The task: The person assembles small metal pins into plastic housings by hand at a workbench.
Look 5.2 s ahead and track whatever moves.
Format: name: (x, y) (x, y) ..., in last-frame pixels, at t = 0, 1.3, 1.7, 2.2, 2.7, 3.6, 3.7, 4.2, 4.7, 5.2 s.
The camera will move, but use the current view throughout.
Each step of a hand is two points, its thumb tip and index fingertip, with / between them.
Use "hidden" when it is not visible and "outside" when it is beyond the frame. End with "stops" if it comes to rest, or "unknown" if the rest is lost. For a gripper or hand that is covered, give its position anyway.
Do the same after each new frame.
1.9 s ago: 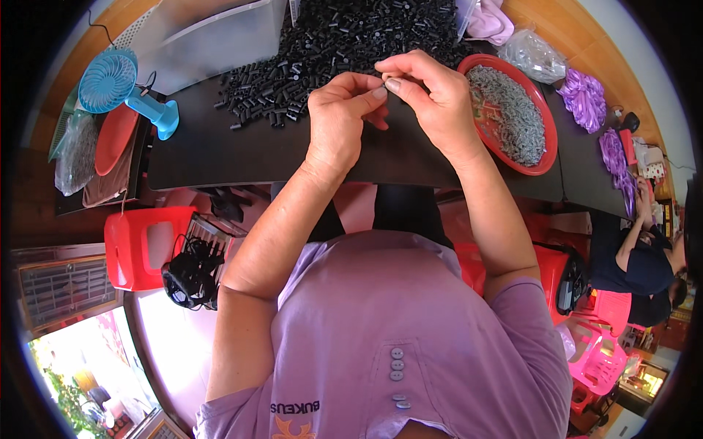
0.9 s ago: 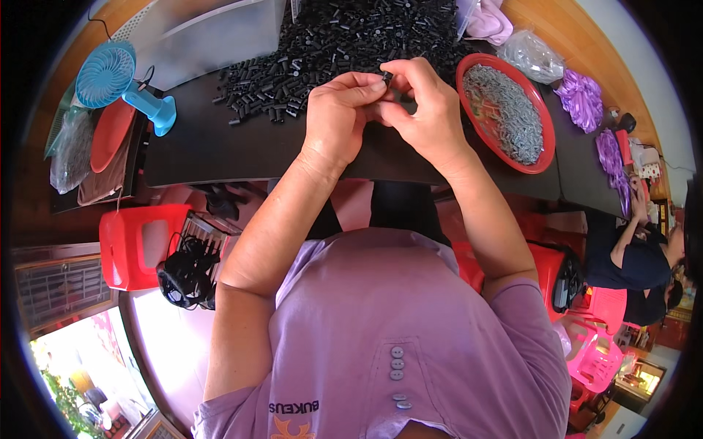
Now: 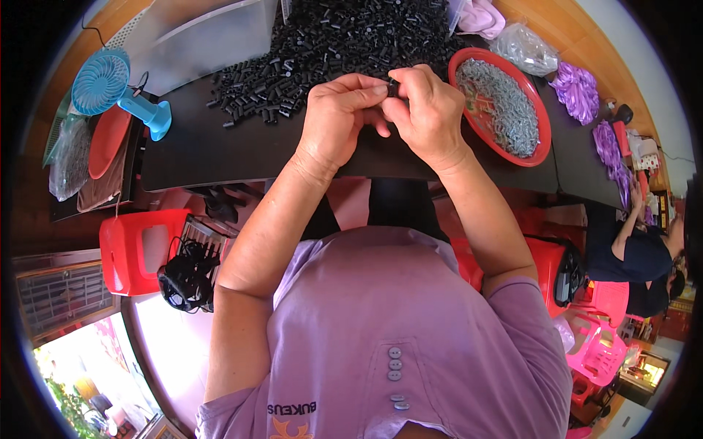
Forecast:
small metal pin: hidden hidden hidden hidden hidden hidden hidden (481, 89) (475, 103) (488, 98)
left hand: (377, 86)/(388, 87) (412, 108)/(418, 96) (403, 110)/(408, 105) (397, 118)/(396, 111) (392, 115)/(393, 106) (394, 134)/(400, 123) (392, 138)/(397, 125) (375, 110)/(380, 100) (471, 108)/(478, 100) (486, 103)/(487, 97)
right hand: (392, 93)/(397, 76) (480, 102)/(482, 101) (484, 99)/(482, 95) (456, 89)/(456, 83) (463, 90)/(460, 83) (477, 98)/(479, 96) (475, 100)/(478, 99) (485, 91)/(487, 90) (480, 104)/(472, 106) (492, 98)/(483, 107)

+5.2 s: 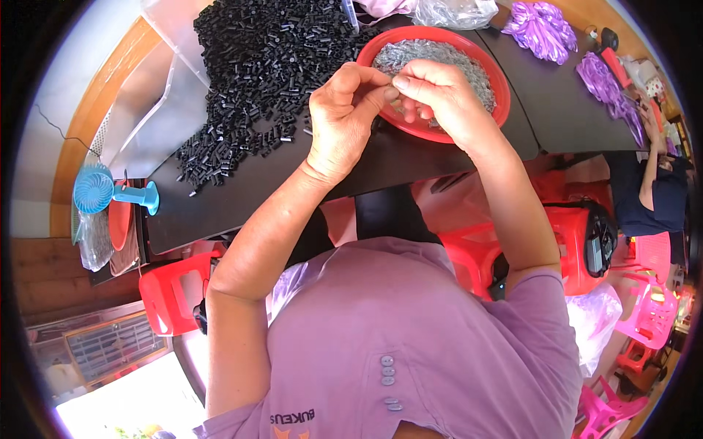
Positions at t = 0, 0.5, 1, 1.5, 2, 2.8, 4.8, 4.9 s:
small metal pin: (392, 83) (399, 82) (404, 77) (398, 67) (336, 106) (317, 137) hidden hidden
left hand: (393, 91)/(389, 84) (398, 89)/(393, 88) (396, 82)/(398, 86) (401, 76)/(397, 72) (274, 139)/(277, 129) (287, 144)/(289, 137) (301, 153)/(301, 145) (303, 153)/(304, 148)
right hand: (396, 81)/(395, 95) (403, 82)/(405, 88) (409, 75)/(410, 76) (403, 68)/(403, 74) (341, 102)/(341, 106) (321, 135)/(323, 133) (307, 155)/(299, 142) (306, 154)/(298, 141)

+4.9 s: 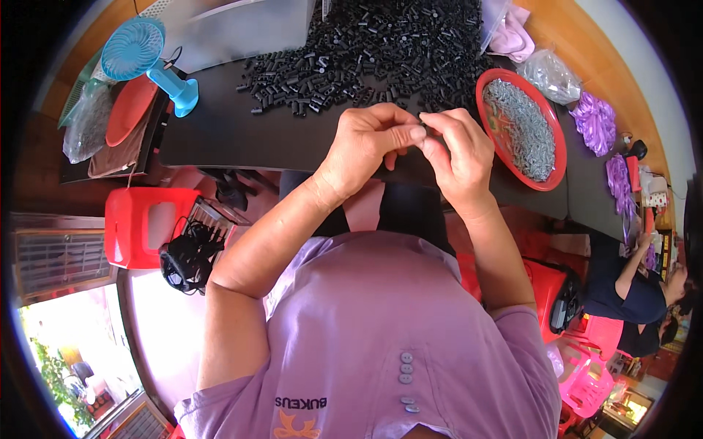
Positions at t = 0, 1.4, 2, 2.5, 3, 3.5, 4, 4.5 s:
black plastic housing: (424, 125) (411, 138) (409, 134) (402, 119) (400, 116) (396, 115) (395, 104) (392, 102)
left hand: (419, 132)/(418, 128) (407, 142)/(408, 138) (403, 139)/(406, 134) (397, 124)/(399, 123) (397, 122)/(396, 122) (395, 118)/(394, 121) (389, 107)/(392, 110) (383, 103)/(389, 108)
right hand: (420, 135)/(427, 120) (406, 73)/(405, 69) (410, 75)/(410, 71) (419, 109)/(414, 101) (409, 110)/(408, 104) (402, 110)/(403, 102) (396, 126)/(399, 91) (391, 116)/(392, 89)

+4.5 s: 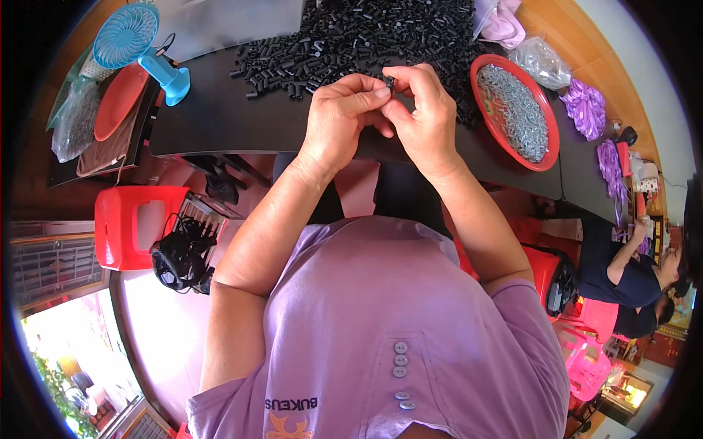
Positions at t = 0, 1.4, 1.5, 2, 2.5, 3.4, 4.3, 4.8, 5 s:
black plastic housing: (390, 85) (400, 102) (402, 103) (405, 104) (394, 97) (400, 103) (399, 105) (407, 100) (403, 108)
left hand: (381, 85)/(387, 90) (383, 96)/(394, 97) (384, 96)/(393, 98) (387, 99)/(395, 99) (393, 103)/(391, 102) (402, 111)/(396, 113) (397, 109)/(393, 115) (381, 93)/(392, 100) (380, 94)/(392, 99)
right hand: (388, 98)/(391, 71) (400, 103)/(400, 87) (400, 105)/(401, 89) (398, 107)/(403, 90) (409, 100)/(407, 88) (411, 96)/(410, 94) (408, 106)/(405, 97) (392, 109)/(408, 87) (387, 120)/(406, 99)

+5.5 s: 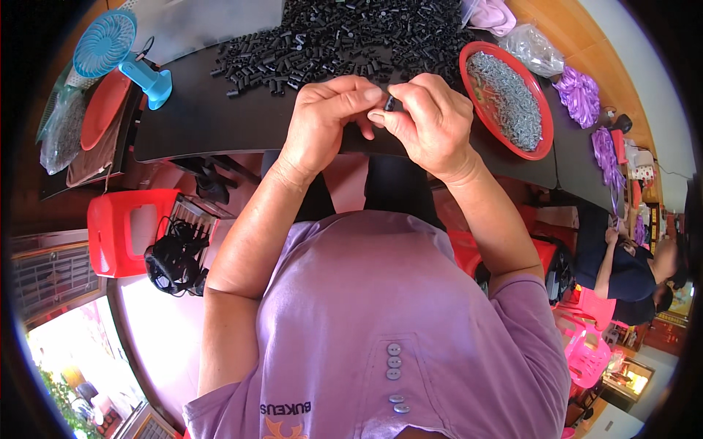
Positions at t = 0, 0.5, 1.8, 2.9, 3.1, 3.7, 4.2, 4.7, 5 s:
small metal pin: hidden hidden hidden hidden (452, 106) (388, 95) (394, 90) (395, 90) (398, 82)
left hand: (370, 91)/(382, 96) (382, 99)/(388, 101) (355, 87)/(361, 74) (416, 132)/(418, 127) (445, 107)/(444, 120) (382, 95)/(387, 105) (342, 78)/(346, 72) (369, 93)/(369, 92) (379, 98)/(378, 88)
right hand: (377, 113)/(397, 99) (382, 115)/(395, 97) (494, 102)/(494, 98) (498, 106)/(499, 104) (459, 110)/(464, 106) (394, 99)/(391, 92) (397, 95)/(398, 91) (401, 92)/(397, 86) (404, 84)/(407, 79)

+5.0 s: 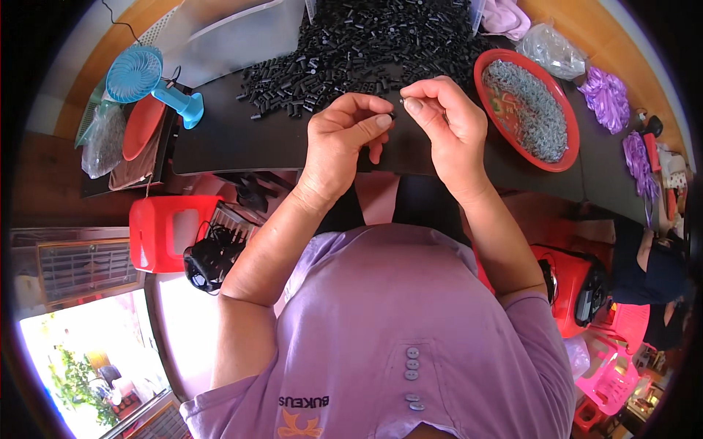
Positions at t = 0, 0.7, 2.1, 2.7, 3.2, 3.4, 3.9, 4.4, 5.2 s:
small metal pin: (402, 100) (392, 113) hidden hidden hidden hidden hidden hidden hidden
black plastic housing: (392, 114) (386, 115) (374, 115) (380, 140) (377, 134) (364, 115) (364, 96) (363, 101) (363, 104)
small black plastic insert: hidden hidden hidden hidden hidden (361, 76) (362, 87) (362, 92) hidden
left hand: (387, 116)/(386, 106) (387, 121)/(382, 112) (374, 117)/(375, 114) (377, 149)/(376, 140) (377, 145)/(374, 137) (364, 120)/(364, 117) (361, 100)/(362, 98) (362, 101)/(362, 100) (364, 106)/(363, 104)
right hand: (408, 102)/(411, 96) (402, 114)/(399, 104) (388, 127)/(376, 106) (371, 93)/(367, 89) (367, 93)/(361, 88) (366, 77)/(362, 73) (367, 81)/(363, 76) (367, 90)/(366, 85) (366, 95)/(363, 90)

